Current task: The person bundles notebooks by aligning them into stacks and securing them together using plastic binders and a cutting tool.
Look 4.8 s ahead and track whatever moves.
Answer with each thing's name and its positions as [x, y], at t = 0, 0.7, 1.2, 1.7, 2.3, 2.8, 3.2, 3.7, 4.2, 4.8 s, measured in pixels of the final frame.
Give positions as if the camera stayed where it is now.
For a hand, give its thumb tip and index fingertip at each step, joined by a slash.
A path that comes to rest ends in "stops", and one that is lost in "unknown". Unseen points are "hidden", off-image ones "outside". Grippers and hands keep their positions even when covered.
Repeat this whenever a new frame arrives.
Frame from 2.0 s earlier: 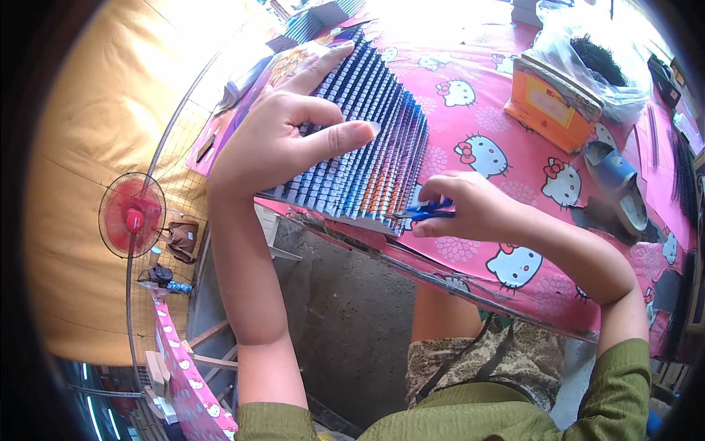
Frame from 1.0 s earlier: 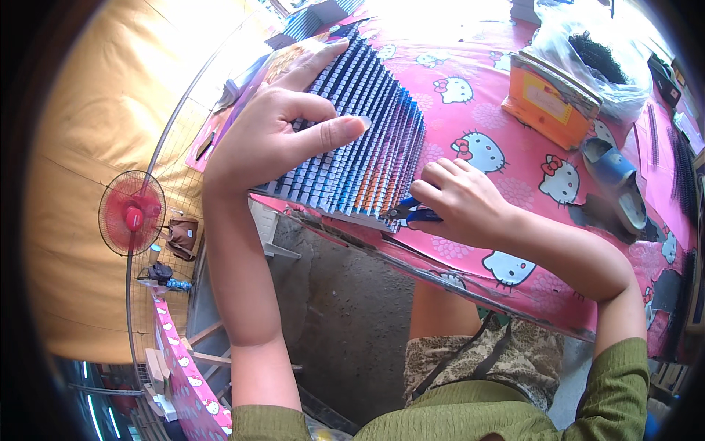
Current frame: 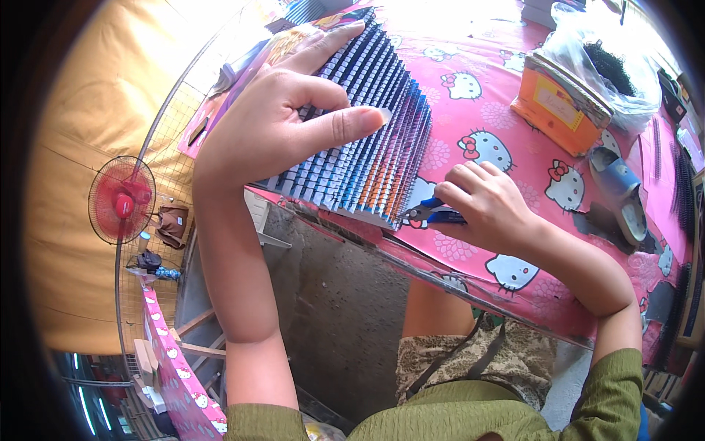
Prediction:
stack of Glam Girl spiral notebooks: [350, 135] [350, 135] [350, 135] [350, 135] [350, 135] [338, 118] [364, 107] [353, 106] [368, 92] [351, 104]
blue-handled cutting pliers: [427, 213] [427, 212] [428, 217] [433, 228] [522, 230] stops
left hand: [380, 125]/[328, 128] [382, 126]/[328, 125] [380, 124]/[326, 128] [373, 120]/[333, 122] [264, 163]/[292, 160] [324, 196]/[339, 173] [323, 187]/[338, 162] [297, 152]/[323, 143] [354, 235]/[376, 199] [292, 187]/[307, 153]
right hand: [437, 227]/[443, 197] [431, 226]/[439, 198] [426, 230]/[440, 201] [416, 222]/[444, 228] [470, 188]/[461, 182] [414, 87]/[394, 120] [454, 82]/[444, 98] [449, 125]/[426, 136] [434, 74]/[424, 80] [472, 40]/[450, 75]

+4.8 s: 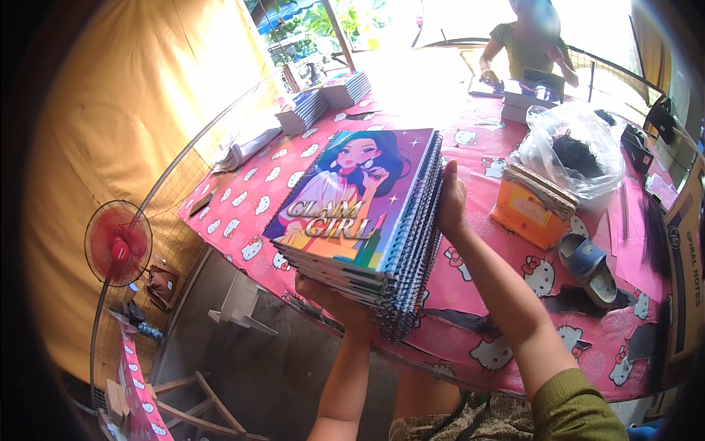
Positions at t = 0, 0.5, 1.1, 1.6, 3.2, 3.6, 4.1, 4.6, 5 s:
blue-handled cutting pliers: [497, 321] [497, 321] [497, 321] [497, 321] [411, 274] [421, 277] [416, 281] [426, 283] [416, 286]
left hand: [305, 288]/[315, 257] [242, 266]/[258, 225] [277, 257]/[290, 237] [275, 270]/[289, 264] [368, 292]/[351, 294] [368, 289]/[350, 299] [371, 290]/[349, 300] [367, 288]/[345, 288] [372, 289]/[350, 293]
right hand: [459, 159]/[438, 190] [433, 176]/[440, 131] [415, 255]/[435, 240] [461, 321]/[471, 257] [412, 287]/[444, 244] [417, 289]/[454, 247] [415, 289]/[455, 242] [422, 293]/[461, 251] [413, 299]/[449, 255]

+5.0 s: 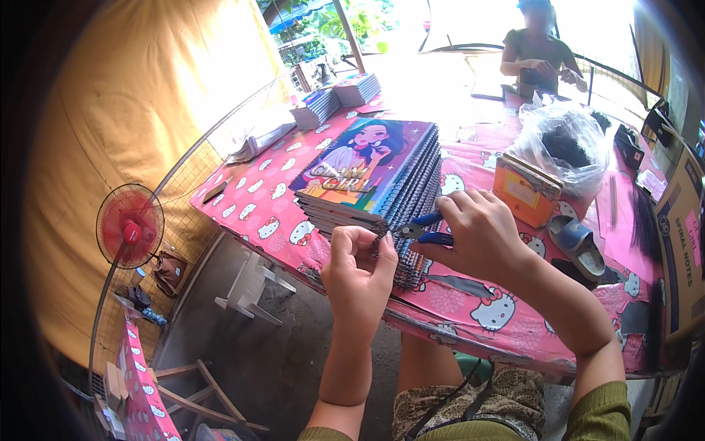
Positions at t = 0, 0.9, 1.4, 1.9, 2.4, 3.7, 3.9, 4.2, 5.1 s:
blue-handled cutting pliers: [423, 230] [424, 236] [422, 241] [422, 250] [424, 256] [426, 265] [440, 256] [430, 265] [429, 267]
bunch of black spiral binder offcuts: hidden hidden hidden [368, 263] [371, 269] [375, 280] [381, 278] stops
left hand: [388, 237]/[370, 239] [390, 246]/[368, 242] [387, 248]/[364, 238] [389, 255]/[365, 241] [391, 261]/[368, 248] [396, 271]/[370, 261] [401, 273]/[379, 263] [399, 275]/[379, 266] [405, 275]/[378, 264]
right hand: [420, 251]/[449, 215] [421, 252]/[452, 223] [419, 254]/[451, 233] [421, 269]/[450, 248] [422, 270]/[453, 255] [427, 276]/[455, 262] [435, 268]/[461, 246] [433, 282]/[458, 261] [431, 279]/[457, 265]

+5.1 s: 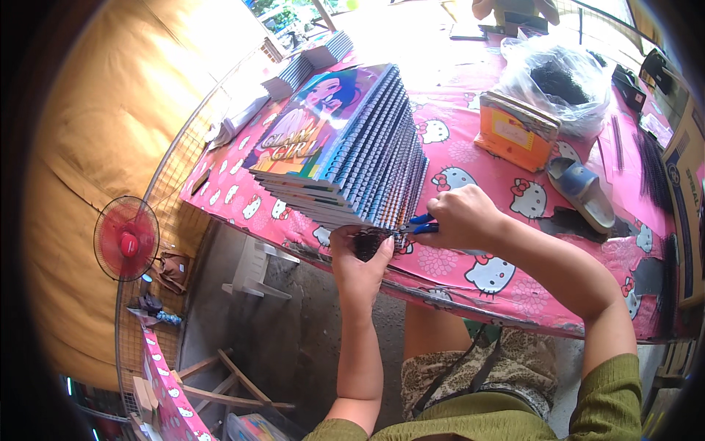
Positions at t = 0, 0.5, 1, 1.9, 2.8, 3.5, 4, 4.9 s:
blue-handled cutting pliers: [416, 226] [418, 227] [417, 228] [420, 230] [470, 204] [428, 225] [380, 194] [402, 202]
left hand: [389, 239]/[359, 229] [391, 241]/[363, 228] [385, 241]/[363, 230] [391, 246]/[372, 233] [544, 20]/[527, 52] [390, 85]/[381, 49] [380, 127]/[399, 102] [379, 155]/[400, 133]
right hand: [418, 240]/[447, 221] [418, 242]/[443, 217] [411, 238]/[440, 214] [420, 240]/[445, 217] [479, 173]/[451, 208] [432, 238]/[430, 209] [391, 210]/[392, 175] [404, 218]/[406, 191]

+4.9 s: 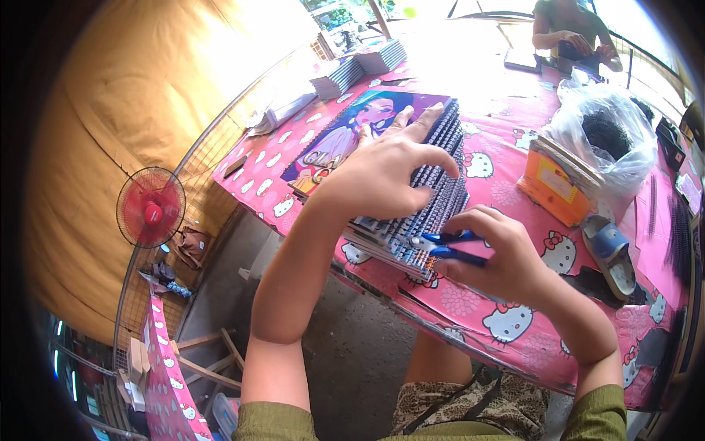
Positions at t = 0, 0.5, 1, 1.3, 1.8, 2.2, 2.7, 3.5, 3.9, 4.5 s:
blue-handled cutting pliers: [441, 245] [434, 249] [441, 247] [442, 256] [431, 256] [437, 260] [439, 258] [434, 258] [447, 261] [438, 266]
left hand: [426, 190]/[451, 171] [437, 200]/[439, 193] [458, 205]/[415, 201] [450, 224]/[428, 198] [452, 216]/[418, 196] [453, 213]/[419, 193] [452, 212]/[417, 194] [452, 212]/[420, 190] [447, 212]/[419, 195] [445, 208]/[417, 192]
right hand: [440, 262]/[446, 234] [441, 240]/[446, 252] [439, 263]/[447, 239] [441, 277]/[449, 239] [440, 270]/[445, 258] [438, 267]/[445, 261] [439, 278]/[445, 253] [445, 270]/[459, 268] [454, 275]/[460, 242] [446, 276]/[451, 268]

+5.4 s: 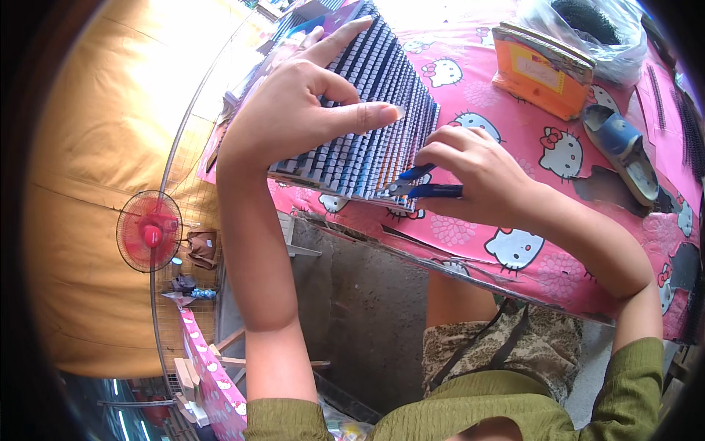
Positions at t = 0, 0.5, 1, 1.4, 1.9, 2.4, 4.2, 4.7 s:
blue-handled cutting pliers: [416, 185] [423, 188] [421, 202] [423, 186] [432, 189] [436, 189] [437, 193] [458, 200]
left hand: [387, 126]/[351, 106] [388, 124]/[353, 109] [384, 124]/[349, 117] [378, 115]/[349, 116] [385, 122]/[352, 111] unknown
right hand: [426, 201]/[422, 166] [430, 203]/[431, 179] [419, 195]/[439, 200] [432, 199]/[439, 171] [444, 201]/[439, 168] [443, 204]/[444, 176] [444, 196]/[456, 192] [471, 223]/[473, 185]

